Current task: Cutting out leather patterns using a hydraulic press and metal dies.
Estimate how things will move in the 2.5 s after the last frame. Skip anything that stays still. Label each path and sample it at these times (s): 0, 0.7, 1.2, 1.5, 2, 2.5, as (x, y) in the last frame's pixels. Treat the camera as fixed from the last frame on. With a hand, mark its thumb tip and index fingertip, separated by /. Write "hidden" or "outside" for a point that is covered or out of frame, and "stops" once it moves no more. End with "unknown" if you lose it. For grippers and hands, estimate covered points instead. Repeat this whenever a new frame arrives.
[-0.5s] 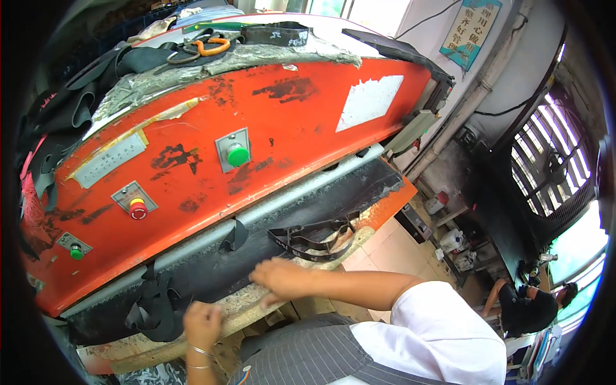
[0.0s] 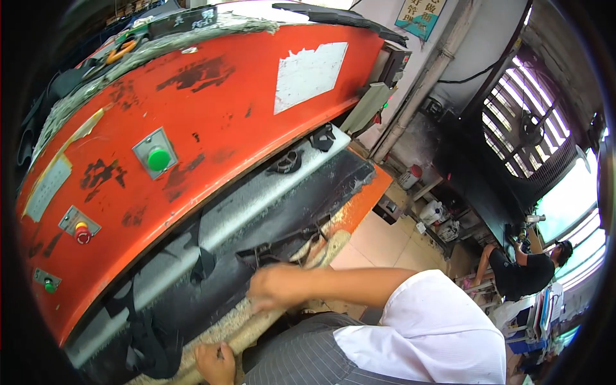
small metal cutting die: (287, 163) (297, 178) (293, 167) (282, 161) (279, 161) (276, 161)
left hand: (223, 346)/(221, 346) (241, 358)/(238, 361) stops
right hand: (261, 303)/(259, 291) (291, 191)/(301, 184) (279, 161)/(292, 165) (276, 172)/(283, 157) (275, 179)/(276, 152) (277, 179)/(276, 159)

